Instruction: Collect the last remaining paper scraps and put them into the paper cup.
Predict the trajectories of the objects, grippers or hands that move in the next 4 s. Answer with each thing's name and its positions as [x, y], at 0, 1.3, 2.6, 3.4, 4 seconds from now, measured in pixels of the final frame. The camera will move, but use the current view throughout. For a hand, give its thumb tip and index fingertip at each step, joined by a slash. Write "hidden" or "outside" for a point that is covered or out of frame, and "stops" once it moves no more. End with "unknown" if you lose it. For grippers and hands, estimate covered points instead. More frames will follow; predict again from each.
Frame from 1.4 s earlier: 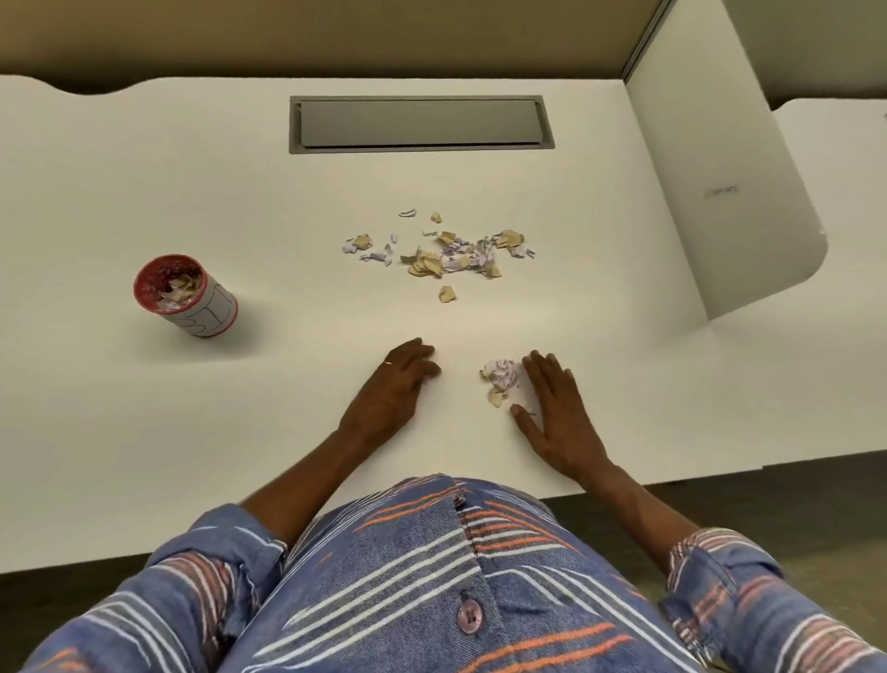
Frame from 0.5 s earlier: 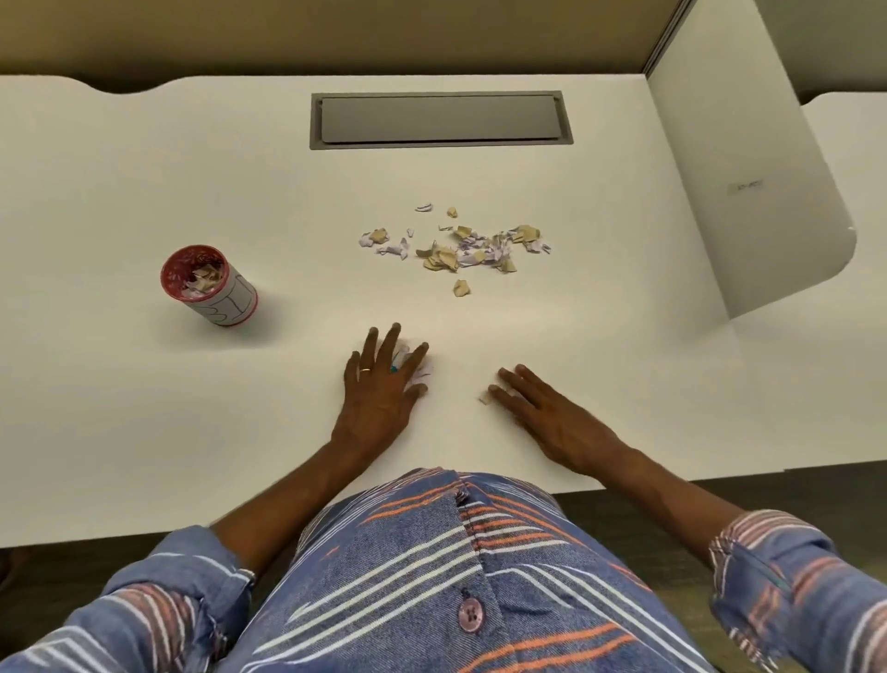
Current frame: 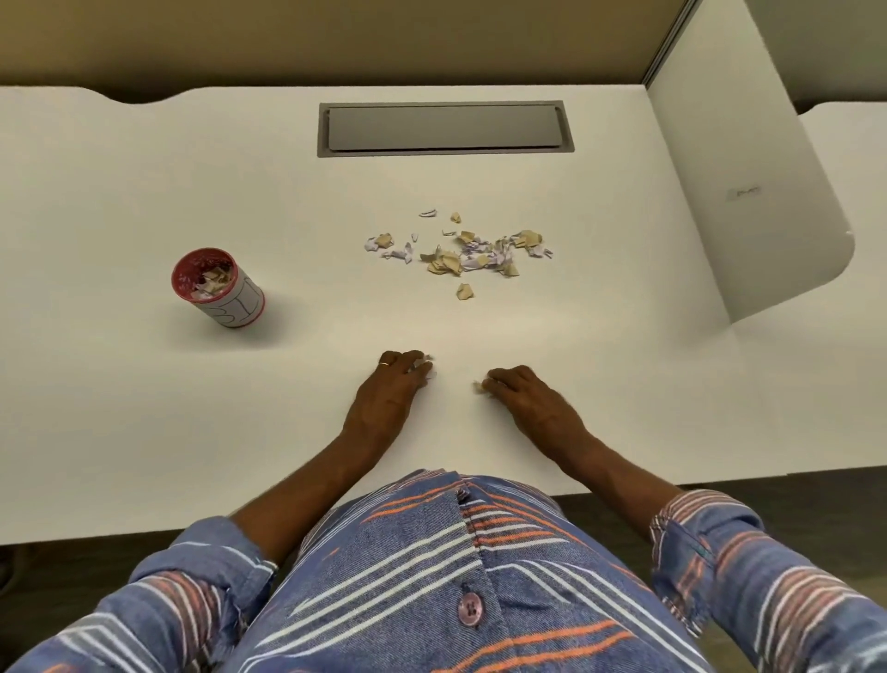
small bunch of white paper scraps: [425, 361] [212, 262] [180, 269] hidden hidden
small bunch of white and tan paper scraps: [481, 386] [405, 330] [192, 259] hidden hidden
left hand: [422, 383]/[433, 366] [208, 253]/[211, 251] [156, 270]/[172, 246] [218, 286]/[225, 274] [217, 282]/[225, 273]
right hand: [517, 401]/[490, 378] [409, 337]/[405, 329] [198, 262]/[185, 247] [385, 271]/[374, 263] [394, 359]/[391, 330]

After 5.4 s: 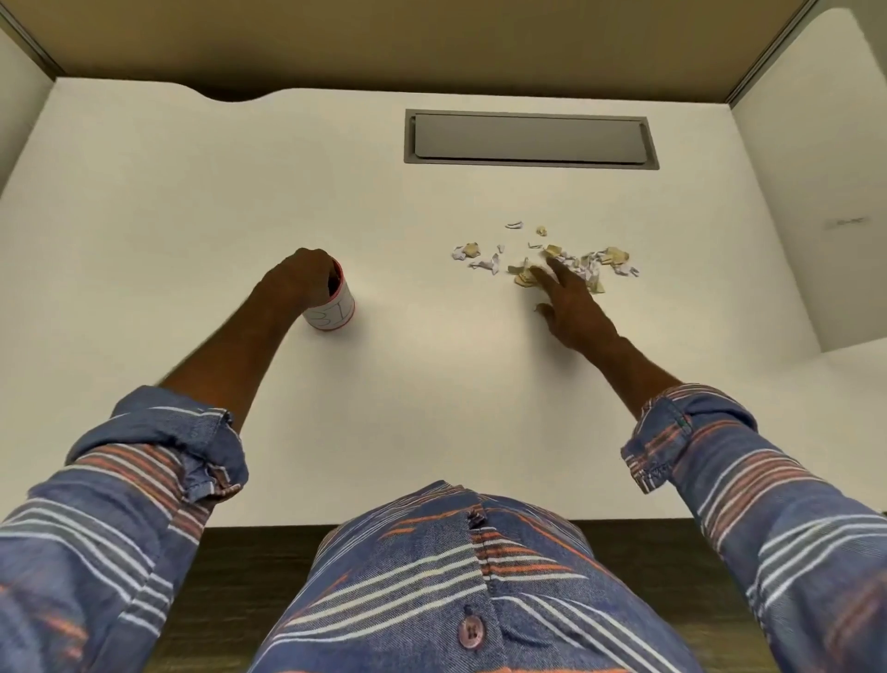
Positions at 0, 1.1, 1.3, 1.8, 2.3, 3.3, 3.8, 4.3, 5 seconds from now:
cluster of white and tan paper scraps: [475, 257] [475, 257] [481, 260] [483, 255] [485, 289] [310, 271] [322, 277] hidden hidden
bunch of tan and white paper scraps: [534, 276] [544, 324] [537, 328] [522, 331] [528, 357] [521, 335] [433, 300] [317, 257] [315, 276]
left hand: [323, 291]/[319, 278] [466, 272]/[468, 252] [482, 283]/[477, 251] [515, 286]/[507, 250] [494, 286]/[494, 284] [311, 273]/[310, 264] [302, 280]/[324, 264] [273, 272]/[281, 242] [297, 279]/[302, 263]
right hand: [545, 304]/[543, 268] [585, 310]/[593, 284] [564, 337]/[562, 313] [533, 353]/[530, 306] [554, 364]/[534, 341] [518, 336]/[513, 329] [428, 299]/[425, 302] [324, 271]/[320, 263] [330, 260]/[317, 252]

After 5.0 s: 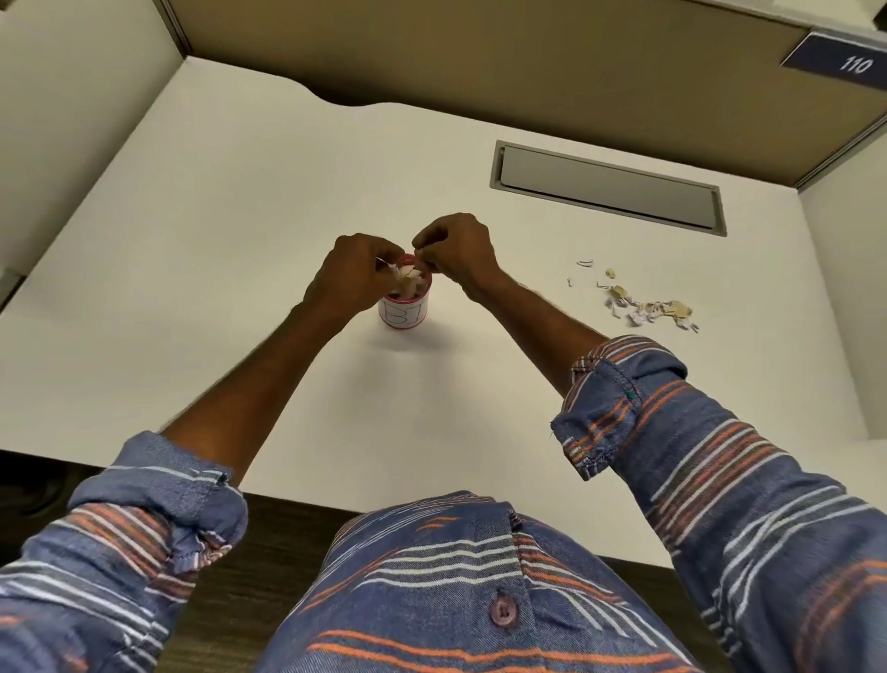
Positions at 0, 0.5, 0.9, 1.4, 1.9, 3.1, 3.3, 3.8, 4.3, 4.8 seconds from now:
bunch of crumpled tan and white paper scraps: [672, 312] [672, 312] [672, 312] [664, 311] [624, 344] [656, 394] stops
cluster of white and yellow paper scraps: [619, 300] [619, 300] [619, 300] [619, 300] [619, 300] [570, 337] [563, 357] stops
left hand: [400, 274]/[404, 260] [415, 289]/[416, 283] [414, 285]/[414, 280] [447, 268]/[453, 262] [576, 292]/[581, 285] [579, 361]/[581, 351] [560, 353]/[570, 346] [579, 284]/[589, 262] [584, 286]/[591, 270] [577, 364]/[581, 342]
right hand: [431, 263]/[421, 253] [514, 312]/[516, 305] [614, 354]/[616, 347] [656, 325]/[681, 296] [635, 353]/[628, 350] [645, 317]/[642, 297] [613, 306]/[608, 279] [634, 324]/[633, 321] [616, 298]/[610, 275] [678, 383]/[666, 355]

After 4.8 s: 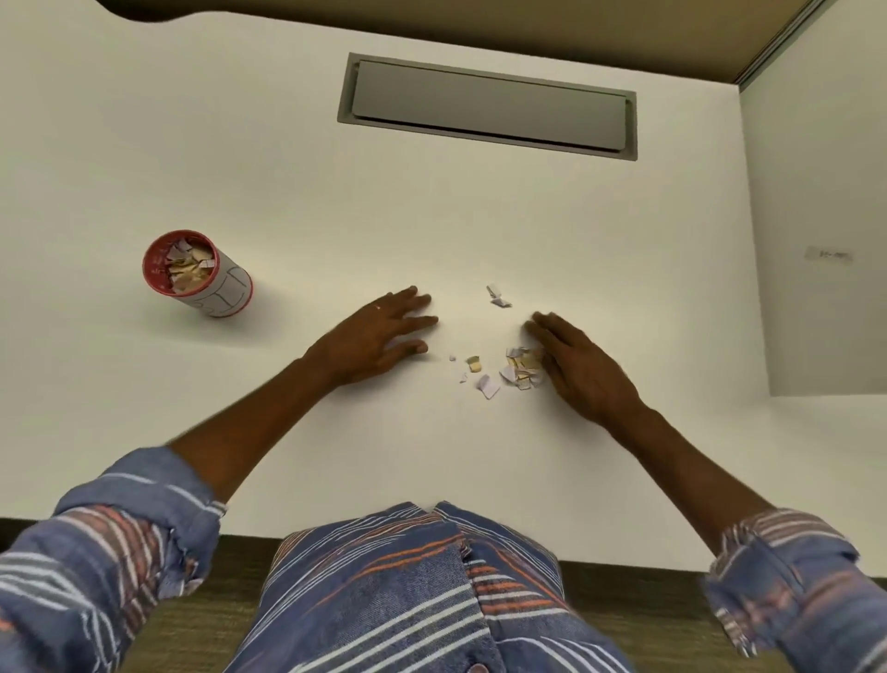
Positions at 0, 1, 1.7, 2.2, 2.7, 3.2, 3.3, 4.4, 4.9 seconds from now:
bunch of crumpled tan and white paper scraps: [523, 368] [478, 378] [431, 342] [248, 270] [175, 250] [166, 248] [166, 256] hidden hidden
cluster of white and yellow paper scraps: [416, 337] hidden [198, 263] [171, 258] [148, 238] [158, 232] hidden hidden hidden
left hand: [421, 345]/[432, 316] [397, 357]/[404, 351] [174, 263]/[185, 251] [125, 260]/[158, 247] [111, 253]/[128, 220] [100, 237]/[128, 213] [105, 232]/[125, 203] [185, 269]/[196, 256] [387, 359]/[406, 345]
right hand: [546, 354]/[537, 321] [488, 401]/[478, 394] [424, 349]/[416, 346] [234, 281]/[236, 275] [168, 258]/[163, 233] [180, 251]/[154, 230] [179, 246]/[154, 227] [471, 424]/[499, 388] [475, 429]/[469, 399]

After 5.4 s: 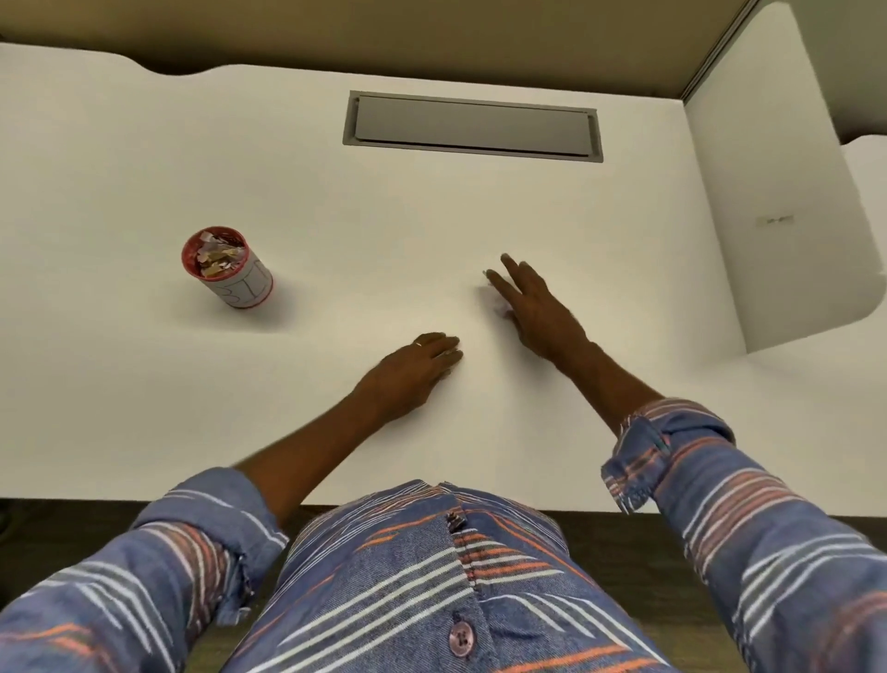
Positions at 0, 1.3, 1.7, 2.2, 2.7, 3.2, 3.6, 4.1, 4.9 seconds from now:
small white paper scraps: [491, 279] [488, 358] [489, 355] [541, 363] [537, 380] [537, 382] [423, 345] [248, 228] [243, 246]
tiny tan and white paper scraps: hidden [453, 345] [451, 345] [445, 331] [443, 333] [442, 334] [263, 298] [217, 250] [214, 250]
left hand: [445, 367]/[457, 349] [448, 373]/[459, 356] [446, 365]/[454, 362] [443, 340]/[457, 309] [451, 337]/[499, 304] [453, 344]/[456, 290] [287, 297]/[270, 269] [208, 238]/[193, 195] [200, 238]/[219, 235]
right hand: [515, 308]/[495, 270] [509, 376]/[495, 346] [505, 362]/[493, 353] [547, 361]/[538, 356] [546, 378]/[537, 370] [545, 383]/[536, 376] [425, 345]/[420, 340] [229, 222]/[237, 224] [254, 244]/[233, 237]

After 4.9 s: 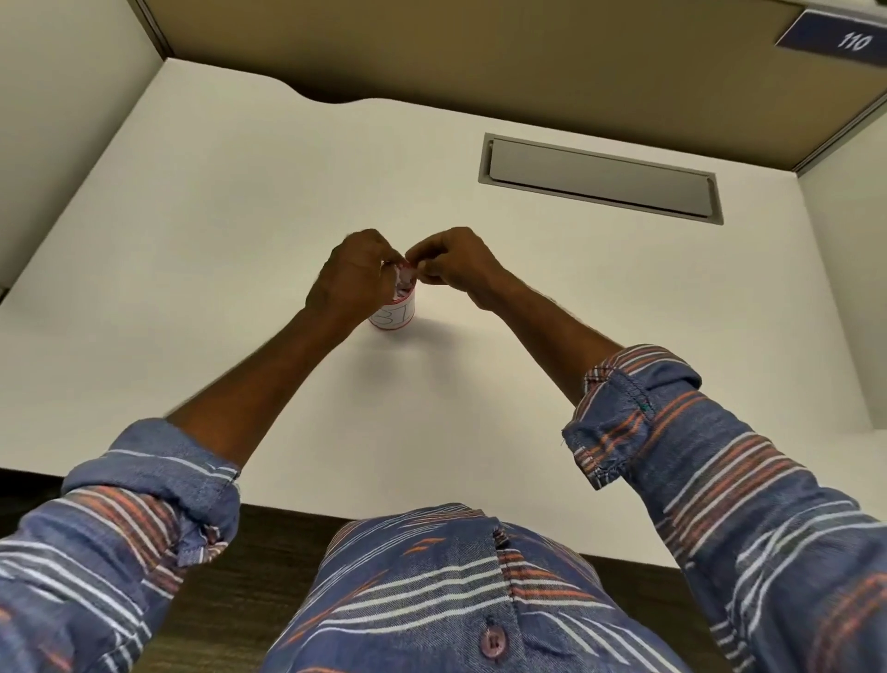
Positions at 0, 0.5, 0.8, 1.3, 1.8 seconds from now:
left hand: [390, 266]/[402, 264] [398, 281]/[397, 279] [399, 282]/[405, 276] [392, 288]/[401, 277] [381, 258]/[393, 254]
right hand: [434, 276]/[414, 267] [550, 290]/[542, 284] [588, 376]/[584, 367] [558, 418]/[551, 411] [423, 279]/[419, 271]

